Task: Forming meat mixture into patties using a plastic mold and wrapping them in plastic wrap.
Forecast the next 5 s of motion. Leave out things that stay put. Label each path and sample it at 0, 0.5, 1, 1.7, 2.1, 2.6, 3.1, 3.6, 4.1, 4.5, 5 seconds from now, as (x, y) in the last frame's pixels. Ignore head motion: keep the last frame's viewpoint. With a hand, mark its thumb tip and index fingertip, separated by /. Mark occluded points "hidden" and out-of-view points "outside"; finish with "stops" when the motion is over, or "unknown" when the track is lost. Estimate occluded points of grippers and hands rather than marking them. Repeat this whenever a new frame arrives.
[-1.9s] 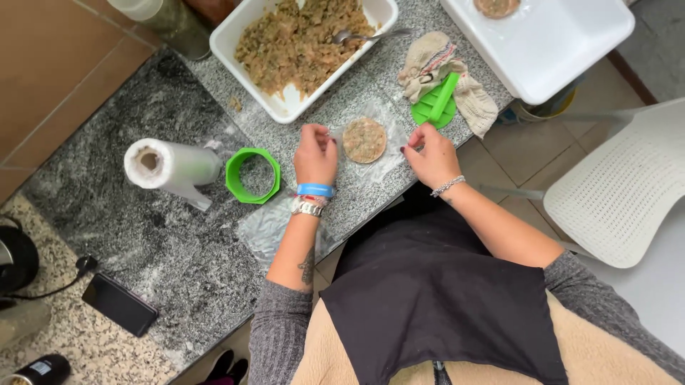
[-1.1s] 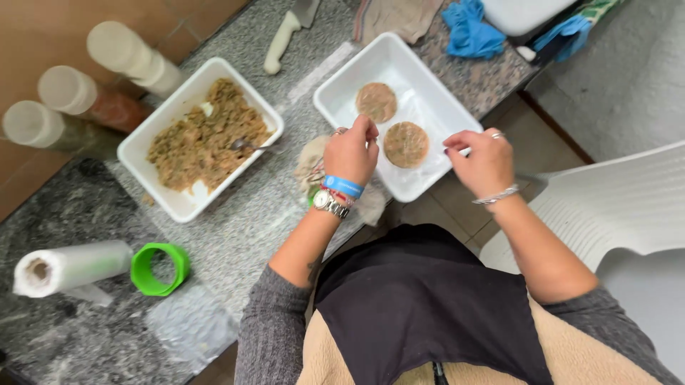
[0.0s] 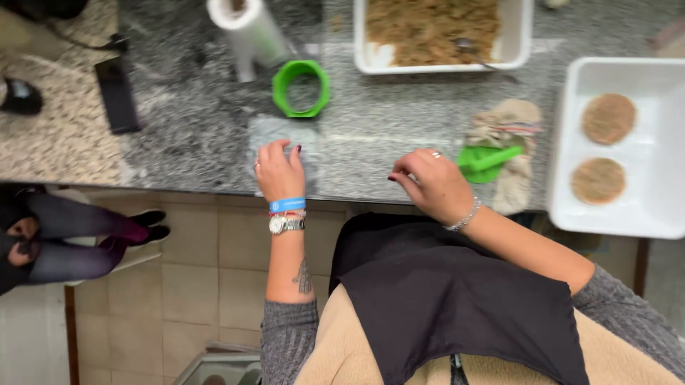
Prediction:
clear plastic sheet: (280, 144) (292, 165) (306, 162) (387, 144) (392, 143) (369, 132) stops
metal spoon: (479, 57) (479, 57) (479, 57) (479, 57) (479, 57) (466, 66) (372, 45) (373, 48) (384, 67) (400, 93) (417, 119)
lump of meat mixture: hidden hidden hidden hidden hidden hidden hidden hidden (373, 81) (378, 98) (388, 116)
left hand: (300, 148)/(288, 141) (266, 152)/(259, 136) (264, 150)/(262, 133) (375, 167)/(365, 149) (383, 199)/(380, 153) (374, 119)/(335, 59) (374, 111)/(336, 54) (372, 107)/(334, 50) (372, 108)/(334, 52) (372, 110)/(336, 55) (337, 122)/(319, 65)
right hand: (395, 174)/(403, 171) (310, 159)/(307, 147) (340, 162)/(340, 158) (429, 168)/(429, 152) (414, 177)/(422, 145) (491, 95)/(485, 83) (391, 79)/(386, 58) (395, 80)/(385, 60) (421, 95)/(402, 76) (429, 91)/(414, 92) (459, 123)/(439, 116)

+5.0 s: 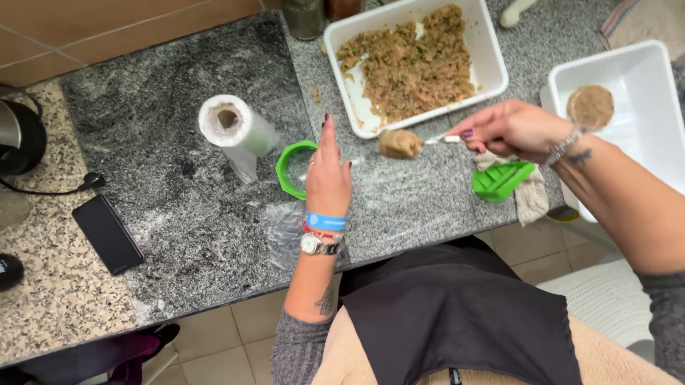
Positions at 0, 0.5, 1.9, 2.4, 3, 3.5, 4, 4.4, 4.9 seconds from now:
metal spoon: (430, 141) (449, 167) (466, 163) (465, 158) (452, 172) (452, 176) (449, 163) (441, 168) (436, 172)
lump of meat mixture: (399, 144) (425, 169) (435, 156) (435, 151) (422, 167) (420, 173) (422, 162) stops
left hand: (351, 163)/(325, 115) (399, 189)/(407, 160) (421, 179)/(415, 173) (391, 177)/(388, 173) (318, 91)/(306, 78) (308, 77)/(300, 69) (349, 94)/(354, 84) (414, 190)/(421, 166) (419, 183)/(426, 164)
right hand: (475, 138)/(451, 134) (478, 173)/(459, 167) (500, 161)/(480, 158) (502, 157)/(482, 153) (489, 169)/(468, 166) (488, 174)/(466, 169) (482, 178)/(462, 168) (465, 189)/(451, 179) (453, 199)/(442, 183)

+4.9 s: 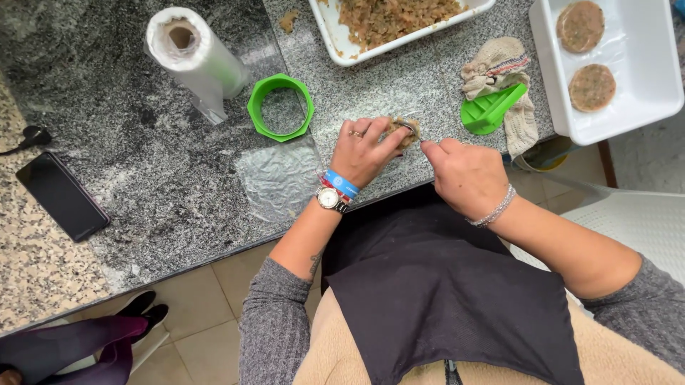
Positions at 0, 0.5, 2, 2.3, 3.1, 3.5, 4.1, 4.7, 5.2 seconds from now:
metal spoon: (415, 136) (429, 127) (424, 164) (416, 171) (430, 167) (403, 179) (417, 163) (423, 165) (424, 147)
lump of meat mixture: (401, 132) (395, 141) (396, 145) (392, 146) stops
left hand: (400, 152)/(404, 130) (397, 154)/(392, 135) (424, 197)/(424, 167) (426, 204)/(423, 161) (379, 169)/(380, 122) (326, 165)/(377, 131) (346, 162)/(392, 135) (416, 171)/(397, 129) (385, 158)/(392, 135)
right hand: (438, 162)/(423, 147) (464, 147)/(449, 137) (451, 195)/(469, 204) (443, 198)/(468, 210) (463, 197)/(466, 209) (436, 209)/(441, 205) (439, 192)/(445, 194) (457, 186)/(459, 205) (452, 179)/(461, 187)

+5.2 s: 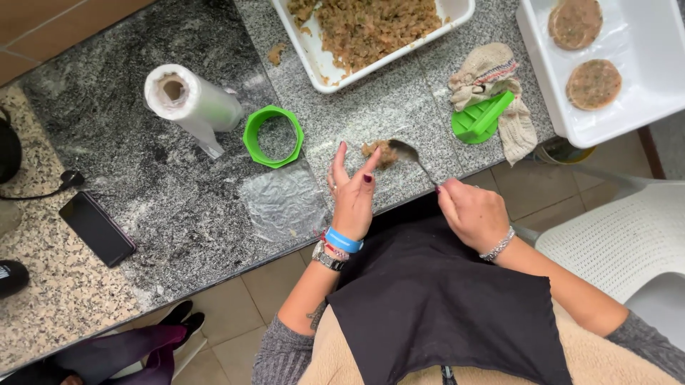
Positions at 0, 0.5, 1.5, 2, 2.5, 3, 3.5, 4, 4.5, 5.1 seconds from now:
metal spoon: (415, 160) (431, 73) (421, 35) stops
clear plastic sheet: (283, 205) (283, 205) (283, 205) (283, 205) (278, 228) (285, 227) (309, 212) (377, 207) (392, 167) (385, 143)
left hand: (368, 176)/(377, 152) (351, 180)/(350, 153) (473, 82)/(465, 85) (328, 160)/(315, 153) (251, 243)/(229, 227) (277, 225)/(254, 194) (291, 236)/(266, 193) (351, 226)/(351, 213) (359, 160)/(363, 162) (361, 140)/(353, 147)
right hand: (440, 192)/(449, 200) (461, 103)/(450, 91) (494, 74)/(492, 67) (390, 139)/(392, 131) (295, 223)/(292, 220) (309, 234)/(303, 234) (330, 199)/(320, 195) (401, 202)/(396, 200) (419, 136)/(418, 142) (400, 120)/(410, 117)

